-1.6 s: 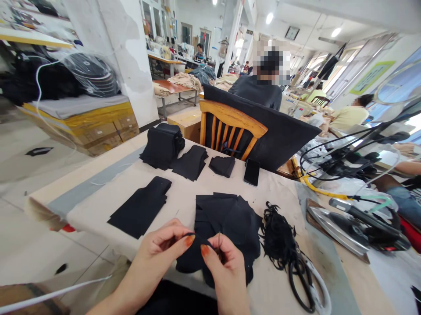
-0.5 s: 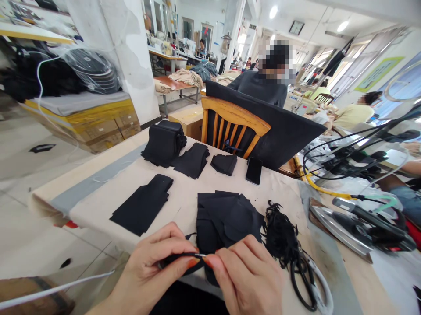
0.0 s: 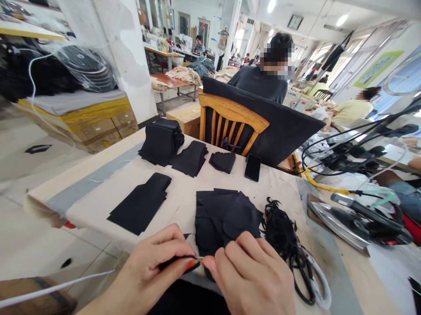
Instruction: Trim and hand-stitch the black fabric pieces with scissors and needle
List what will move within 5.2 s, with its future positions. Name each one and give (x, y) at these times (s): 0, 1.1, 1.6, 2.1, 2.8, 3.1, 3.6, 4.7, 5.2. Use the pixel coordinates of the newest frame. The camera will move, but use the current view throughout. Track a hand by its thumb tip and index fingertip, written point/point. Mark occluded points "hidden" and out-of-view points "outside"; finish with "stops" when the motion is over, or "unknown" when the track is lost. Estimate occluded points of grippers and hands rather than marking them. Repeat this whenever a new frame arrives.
black fabric piece: (184, 262) (187, 270) (193, 266) (198, 261) (202, 262) (195, 268) (191, 268) hidden (202, 254)
needle-tipped awl: (201, 258) (200, 257) (205, 251) (228, 253) (227, 246) (212, 247) (205, 257) hidden (227, 248)
right hand: (209, 250)/(225, 277) (206, 247)/(203, 280) (219, 250)/(214, 269) (209, 244)/(208, 253) (212, 241)/(211, 248) (219, 248)/(209, 259) (219, 255)/(212, 263) unknown

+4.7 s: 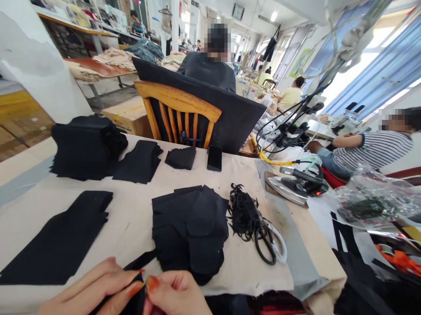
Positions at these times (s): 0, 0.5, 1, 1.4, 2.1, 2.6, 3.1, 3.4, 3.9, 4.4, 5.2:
black fabric piece: hidden (143, 285) (118, 285) (117, 274) (113, 282) (112, 283) (109, 288) (105, 291) (104, 291) (102, 292) (100, 293)
needle-tipped awl: hidden (178, 262) (137, 258) (127, 250) (118, 267) (116, 272) (114, 285) (108, 290) (108, 291) (110, 286) (108, 284)

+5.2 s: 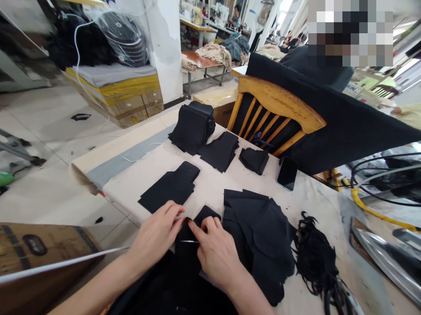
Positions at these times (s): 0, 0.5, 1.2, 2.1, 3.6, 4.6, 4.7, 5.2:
black fabric piece: (189, 245) (191, 246) (202, 238) (200, 242) (198, 245) (204, 241) stops
needle-tipped awl: (193, 242) (194, 248) (244, 236) (232, 263) (213, 229) (218, 237) (218, 238) (225, 235)
left hand: (184, 218)/(184, 219) (178, 235)/(191, 221) (194, 238)/(206, 232) (204, 234)/(200, 248) (198, 233)/(210, 238) (187, 241)/(215, 240) (187, 242)/(215, 240) (196, 246)/(217, 242)
right hand: (204, 244)/(189, 221) (206, 246)/(193, 226) (240, 240)/(229, 232) (222, 264)/(216, 260) (214, 243)/(211, 236) (224, 245)/(218, 248) (225, 245)/(219, 251) (223, 242)/(222, 247)

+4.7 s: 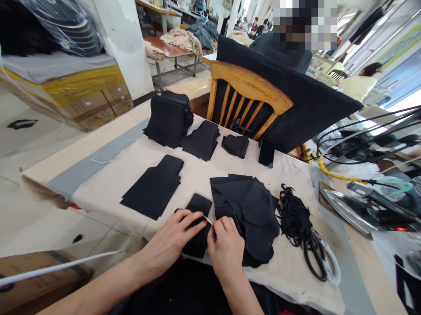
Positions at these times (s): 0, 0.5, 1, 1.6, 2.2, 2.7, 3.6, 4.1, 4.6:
needle-tipped awl: (210, 221) (216, 217) (218, 219) (213, 220) (212, 217) (208, 231) (211, 198) (210, 195) (212, 194)
left hand: (180, 232)/(207, 224) (190, 234)/(209, 226) (196, 235)/(207, 226) (191, 228)/(205, 225) (188, 228)/(210, 222) (195, 236)/(208, 230) (201, 248)/(213, 223) (195, 249)/(213, 223) (197, 255)/(213, 224)
right hand: (217, 226)/(213, 232) (215, 224)/(215, 228) (218, 223)/(216, 228) (214, 228)/(212, 230) (219, 223)/(214, 230) (218, 231)/(208, 221) (212, 200)/(211, 201) (208, 207)/(212, 202) (216, 199)/(211, 199)

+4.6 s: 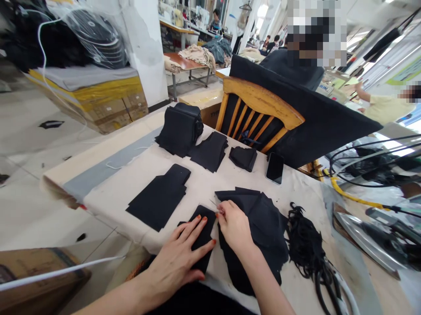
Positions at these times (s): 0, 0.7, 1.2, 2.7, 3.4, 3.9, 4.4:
black fabric piece: (201, 235) (202, 233) (202, 235) (220, 264) (219, 263) (215, 283) (215, 275)
needle-tipped awl: (218, 208) (231, 204) (218, 208) (243, 262) (244, 264) (230, 267) (232, 262)
left hand: (197, 274)/(216, 241) (209, 247)/(211, 228) (202, 216)/(209, 205) (220, 253)/(238, 261) (222, 253)/(235, 263) (223, 259)/(227, 275) (225, 256)/(230, 273)
right hand: (221, 214)/(216, 214) (230, 210)/(226, 211) (218, 215)/(215, 218) (264, 263)/(254, 275) (261, 263)/(268, 286) (240, 261)/(238, 293) (243, 262)/(232, 293)

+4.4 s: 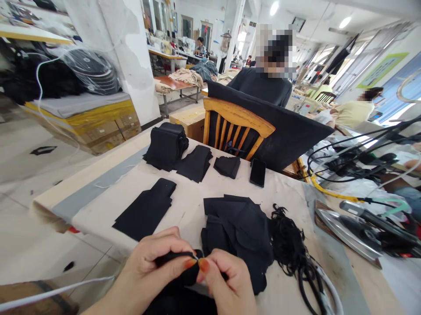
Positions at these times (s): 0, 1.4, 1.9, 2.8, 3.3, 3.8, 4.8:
black fabric piece: (181, 271) (188, 248) (190, 240) (162, 259) (162, 259) (161, 261) (168, 257)
needle-tipped awl: (198, 260) (215, 230) (215, 231) (183, 248) (183, 249) stops
left hand: (190, 254)/(194, 268) (194, 236)/(187, 241) (188, 223)/(183, 231) (172, 248)/(181, 246) (172, 249)/(181, 249) (172, 250)/(182, 255) (171, 244)/(175, 257)
right hand: (205, 257)/(198, 288) (202, 224)/(203, 232) (203, 219)/(207, 222) (197, 246)/(197, 254) (194, 246)/(198, 256) (187, 247)/(205, 263) (185, 245)/(185, 278)

